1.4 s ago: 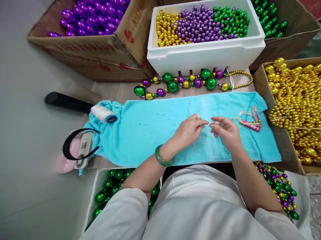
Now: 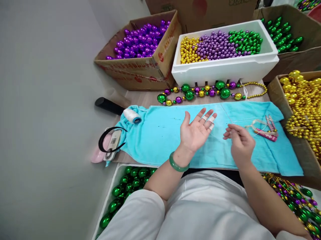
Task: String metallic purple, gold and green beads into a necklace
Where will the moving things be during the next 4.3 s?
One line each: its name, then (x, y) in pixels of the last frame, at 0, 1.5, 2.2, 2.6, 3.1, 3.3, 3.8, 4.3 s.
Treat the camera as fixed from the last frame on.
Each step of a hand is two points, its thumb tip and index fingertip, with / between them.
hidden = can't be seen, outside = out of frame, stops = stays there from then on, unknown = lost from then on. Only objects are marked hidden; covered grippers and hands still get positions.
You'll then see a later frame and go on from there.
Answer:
long needle with white thread: (238, 128) (218, 114) (218, 115) (218, 115) (212, 115) (215, 116) (213, 111) (214, 116)
left hand: (188, 110)/(206, 109) (196, 125)/(210, 110) (212, 129)/(207, 113) (212, 131)/(206, 114) (215, 131)/(207, 114) (212, 131)/(206, 113) (210, 133)/(208, 115) (208, 133)/(208, 117)
right hand: (232, 130)/(229, 127) (219, 129)/(215, 130) (218, 130)/(214, 129) (220, 129)/(218, 130) (217, 131)/(216, 134) (219, 130)/(219, 133) (215, 134)/(213, 133) (216, 134)/(213, 134)

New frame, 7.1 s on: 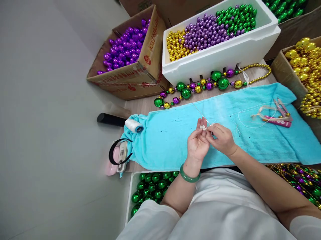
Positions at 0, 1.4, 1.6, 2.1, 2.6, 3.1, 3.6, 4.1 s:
long needle with white thread: (203, 117) (202, 115) (212, 115) (208, 115) (208, 114) (209, 116) (207, 116) (223, 113)
left hand: (202, 130)/(200, 118) (206, 131)/(202, 120) (206, 130)/(200, 119) (211, 131)/(202, 118) (197, 127)/(201, 118) (204, 128)/(202, 118) (215, 133)/(211, 119) (221, 129)/(223, 119)
right hand: (209, 132)/(206, 134) (210, 126)/(210, 127) (212, 129)/(210, 129) (215, 129)/(213, 130) (213, 132)/(210, 133) (210, 129)/(211, 128) (215, 130)/(215, 130) (231, 124)/(228, 117)

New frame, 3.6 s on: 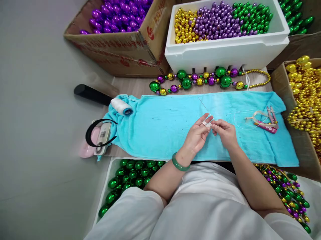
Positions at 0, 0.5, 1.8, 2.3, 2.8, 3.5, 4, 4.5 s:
long needle with white thread: (206, 110) (223, 110) (249, 110) (278, 92) outside (232, 118) hidden hidden
left hand: (211, 128)/(209, 114) (218, 125)/(221, 116) (238, 133)/(237, 137) (237, 129)/(237, 130) (215, 115)/(217, 114) (241, 110)/(241, 108) outside outside
right hand: (211, 126)/(211, 125) (229, 122)/(227, 114) (238, 131)/(238, 130) (261, 109)/(258, 110) (315, 116)/(319, 111) (236, 132)/(232, 131) (234, 130)/(231, 122) unknown

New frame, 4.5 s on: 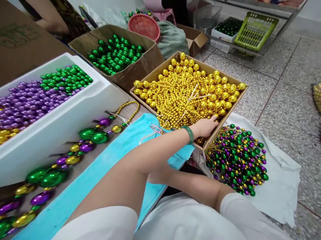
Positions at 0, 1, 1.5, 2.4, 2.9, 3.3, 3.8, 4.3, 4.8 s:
handful of large gold beads: (213, 121) (181, 121) (136, 146) outside outside outside (75, 209) (78, 206) (78, 206)
single large gold bead: hidden hidden hidden outside outside outside (91, 206) (134, 186) (162, 172)
left hand: (213, 132)/(216, 127) (182, 113)/(190, 114) (124, 136)/(141, 135) outside outside outside (75, 212)/(58, 210) (70, 219)/(45, 214) (64, 205)/(46, 200)

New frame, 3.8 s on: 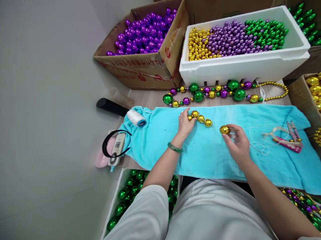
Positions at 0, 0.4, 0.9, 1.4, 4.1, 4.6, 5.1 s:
single large gold bead: (225, 130) (268, 152) outside hidden hidden hidden hidden
handful of large purple beads: hidden hidden hidden hidden hidden (154, 53) (143, 44)
left hand: (194, 119)/(190, 109) (192, 120)/(187, 106) (208, 112)/(205, 101) (242, 123)/(243, 118) (163, 59)/(168, 50) (163, 53)/(167, 47) (155, 46)/(161, 41)
right hand: (223, 135)/(227, 127) (261, 157)/(272, 146) outside (286, 206)/(287, 208) unknown

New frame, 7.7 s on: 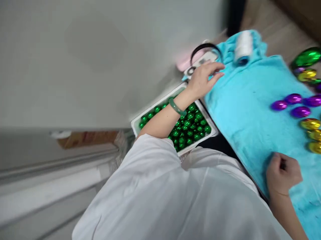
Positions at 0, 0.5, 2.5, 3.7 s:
pair of large green beads: hidden hidden (185, 134) (262, 92)
trio of large green beads: hidden hidden (195, 131) (302, 117)
left hand: (219, 77)/(220, 73) (157, 134)/(149, 129) (187, 135)/(186, 128) (263, 84)/(273, 76)

